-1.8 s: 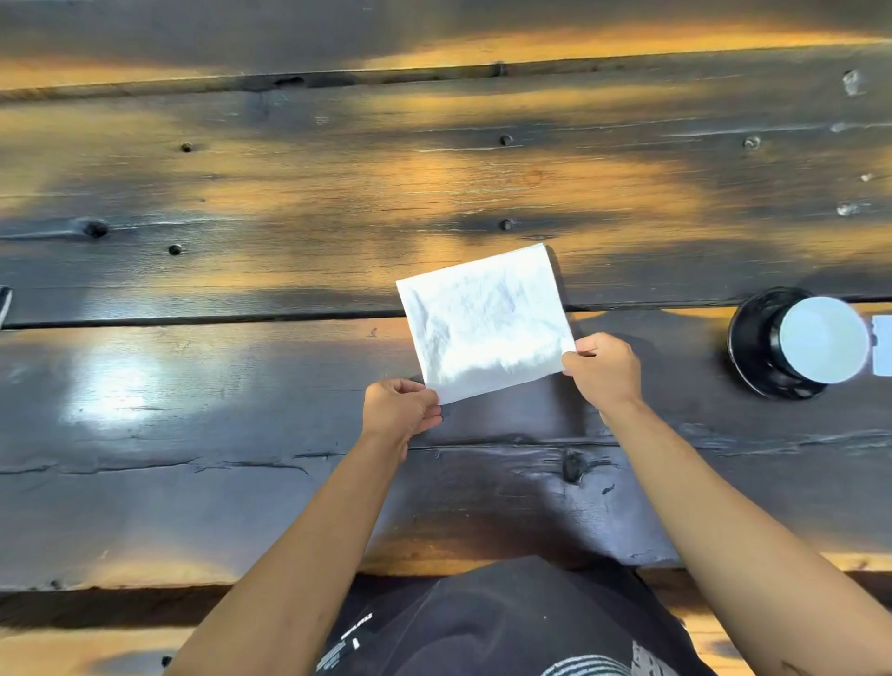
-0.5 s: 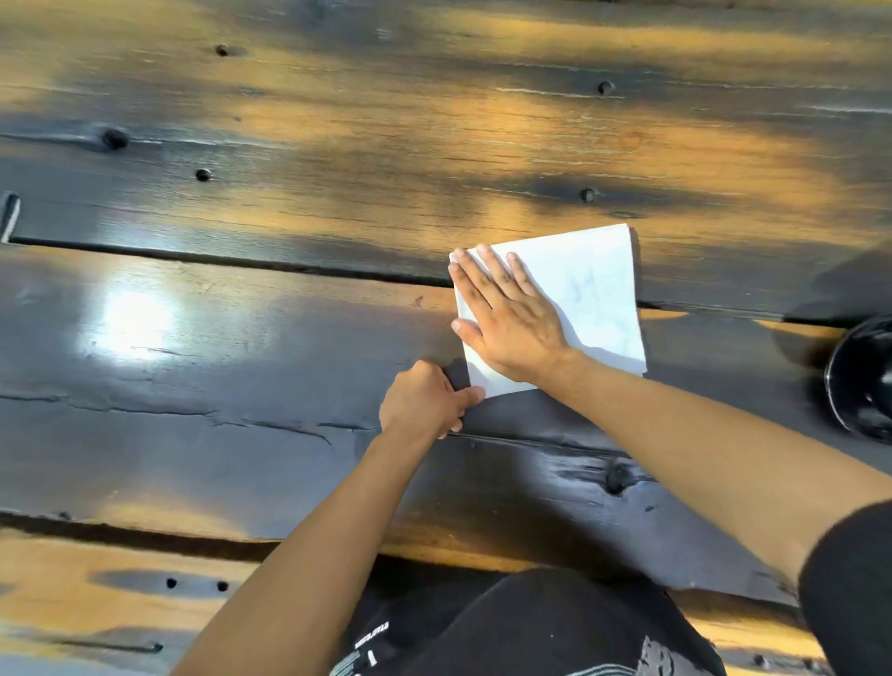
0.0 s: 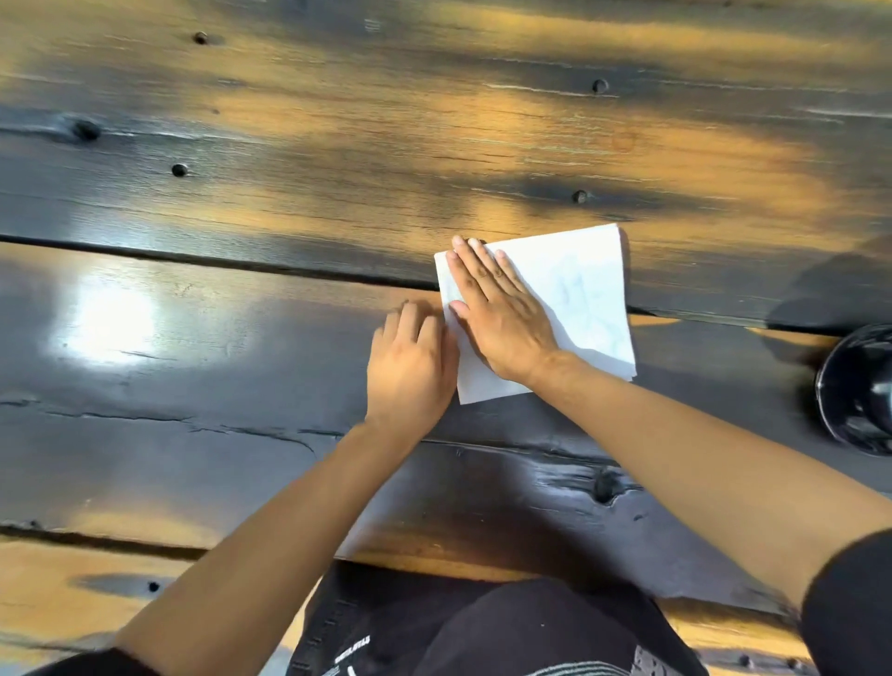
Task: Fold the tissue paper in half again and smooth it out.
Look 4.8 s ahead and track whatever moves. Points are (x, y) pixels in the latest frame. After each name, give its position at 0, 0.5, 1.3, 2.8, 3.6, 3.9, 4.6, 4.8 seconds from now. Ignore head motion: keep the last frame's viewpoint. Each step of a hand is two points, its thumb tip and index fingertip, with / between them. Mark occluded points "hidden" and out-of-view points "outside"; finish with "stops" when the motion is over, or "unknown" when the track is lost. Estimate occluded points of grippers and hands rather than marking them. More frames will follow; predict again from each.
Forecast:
left hand: (443, 332)/(434, 330) (455, 326)/(437, 273) (467, 331)/(453, 268) (467, 373)/(455, 321) (472, 376)/(462, 319) (469, 373)/(455, 321) (468, 373)/(457, 320) (461, 372)/(460, 321)
right hand: (459, 297)/(459, 251) (485, 290)/(501, 235) (427, 291)/(442, 238) (523, 338)/(544, 285) (459, 339)/(466, 294) (517, 336)/(531, 284) (610, 327)/(622, 290) (615, 350)/(635, 316)

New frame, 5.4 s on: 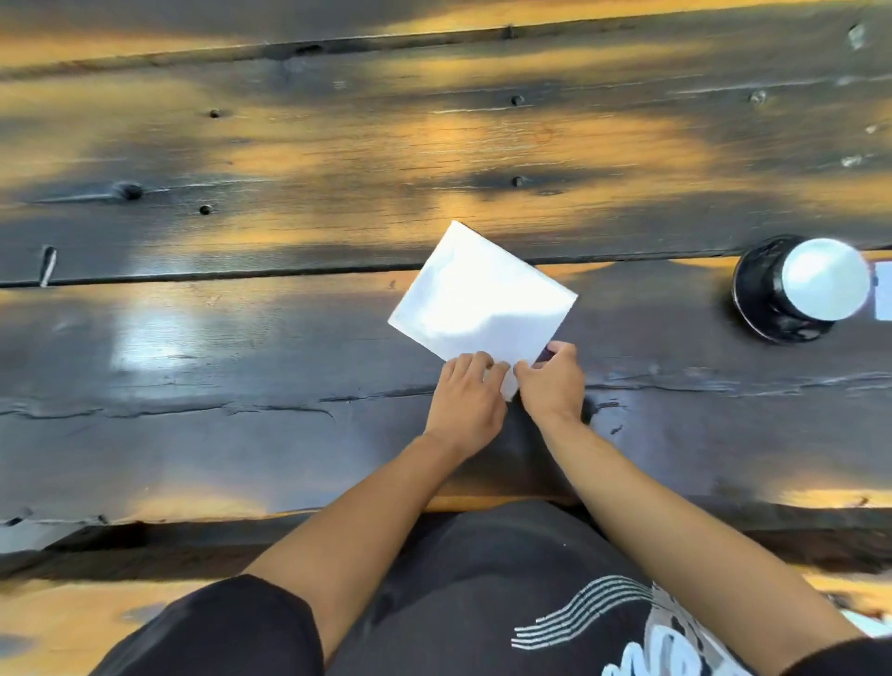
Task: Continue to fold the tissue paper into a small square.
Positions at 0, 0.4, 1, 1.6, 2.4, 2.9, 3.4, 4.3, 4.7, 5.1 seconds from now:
white folded tissue paper: (482, 307) (453, 306) (452, 314) (468, 322) (453, 305) (459, 300) stops
left hand: (492, 396)/(497, 373) (459, 397)/(441, 383) (480, 398)/(445, 358) (430, 392)/(427, 382) (411, 347)/(397, 360) (411, 303)/(409, 311) (403, 290)/(402, 298) (455, 313)/(437, 279) (460, 311)/(432, 270) (435, 316)/(409, 268)
right hand: (523, 364)/(548, 348) (536, 341)/(556, 326) (506, 340)/(513, 345) (537, 389)/(542, 328) (533, 334)/(518, 327) (527, 313)/(530, 327) (530, 302)/(531, 322) (525, 290)/(517, 263) (515, 296)/(516, 262) (516, 295)/(516, 260)

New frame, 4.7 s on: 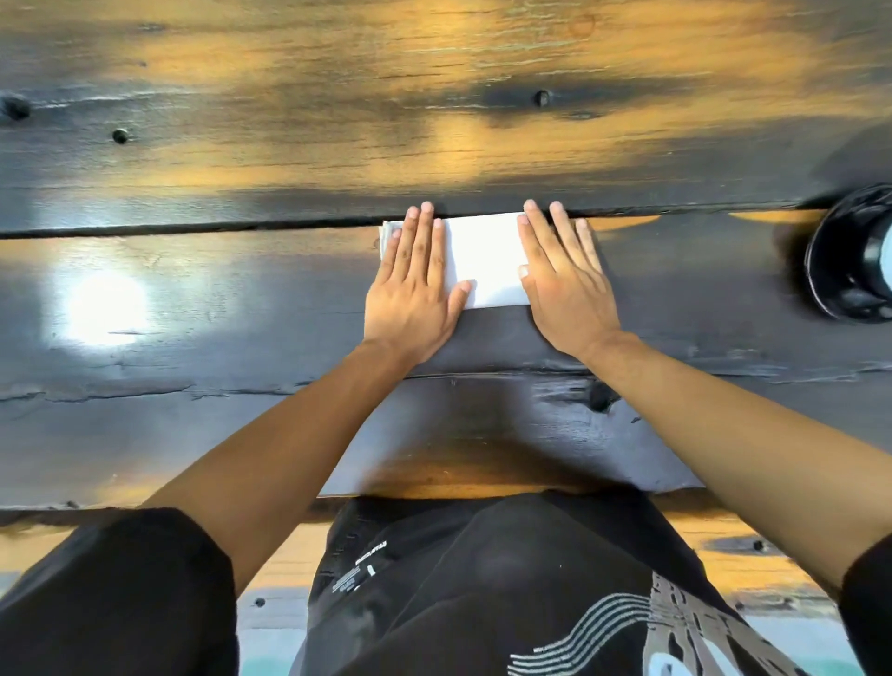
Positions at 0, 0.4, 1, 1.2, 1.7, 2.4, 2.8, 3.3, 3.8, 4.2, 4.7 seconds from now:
white folded tissue paper: (471, 261) (465, 264) (469, 260) (464, 260) (466, 266) (457, 264) (464, 262) (449, 274) (446, 309) (443, 324) (453, 348)
left hand: (461, 279)/(426, 224) (430, 285)/(396, 223) (421, 288)/(403, 225) (420, 284)/(398, 226) (423, 283)/(397, 223) (422, 283)/(396, 225) (424, 284)/(397, 223) (391, 281)/(381, 241) (382, 351)/(378, 328) (389, 375)/(380, 364) (387, 429)/(397, 361)
right hand: (531, 261)/(534, 215) (531, 260)/(534, 213) (397, 268)/(419, 220) (429, 275)/(444, 220) (474, 262)/(512, 207) (459, 262)/(479, 202) (499, 259)/(523, 199) (504, 288)/(505, 236) (457, 383)/(451, 343) (456, 407)/(448, 382) (481, 400)/(471, 372)

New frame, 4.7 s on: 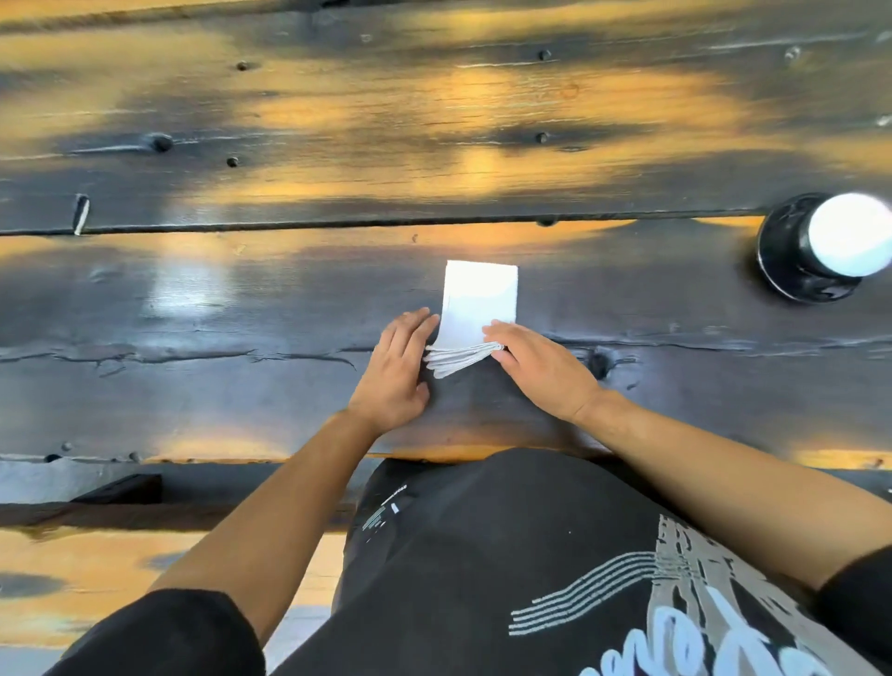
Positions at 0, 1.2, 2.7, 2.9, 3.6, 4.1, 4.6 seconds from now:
white folded tissue paper: (475, 312) (499, 312) (499, 309) (499, 309) (494, 306) stops
left hand: (418, 382)/(429, 324) (471, 297)/(459, 319) (513, 336)/(465, 271) (510, 342)/(461, 273) (499, 332)/(467, 270) (465, 345)/(440, 278) (425, 336)/(406, 286)
right hand: (498, 353)/(489, 334) (536, 284)/(537, 294) (530, 281)/(550, 301) (529, 282)/(548, 300) (471, 321)/(489, 273) (481, 296)/(498, 256) (471, 298)/(491, 256)

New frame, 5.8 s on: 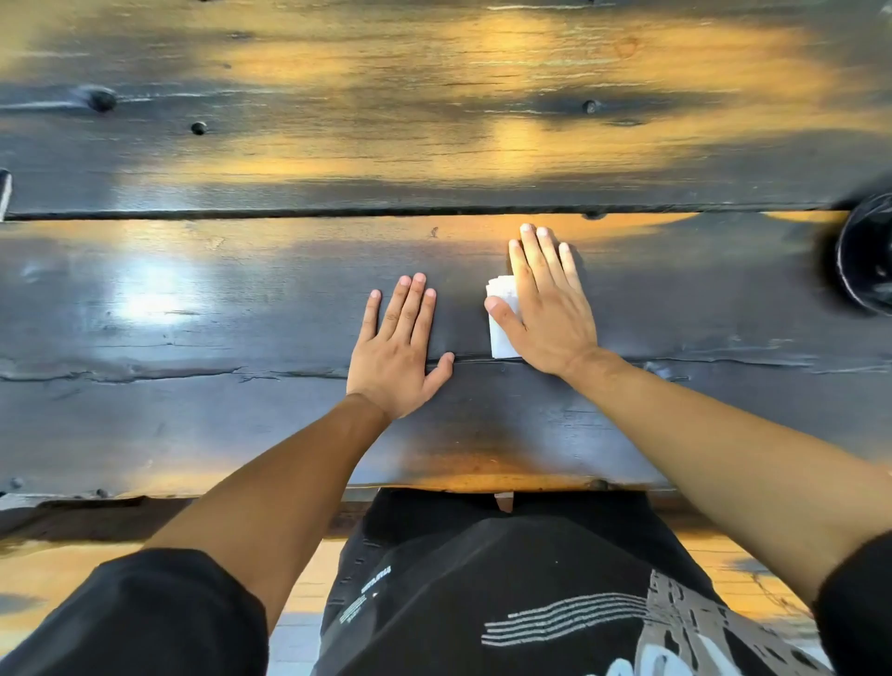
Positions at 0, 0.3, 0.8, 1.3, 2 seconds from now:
white folded tissue paper: (530, 316) (532, 317) (535, 331) (570, 351) (755, 289)
left hand: (446, 350)/(422, 290) (445, 313)/(435, 301) (511, 332)/(495, 334) (543, 343)/(537, 342) (716, 289)/(715, 291)
right hand: (494, 293)/(521, 243) (582, 296)/(587, 275) (592, 317)/(597, 348) (617, 353)/(614, 351) (813, 295)/(795, 279)

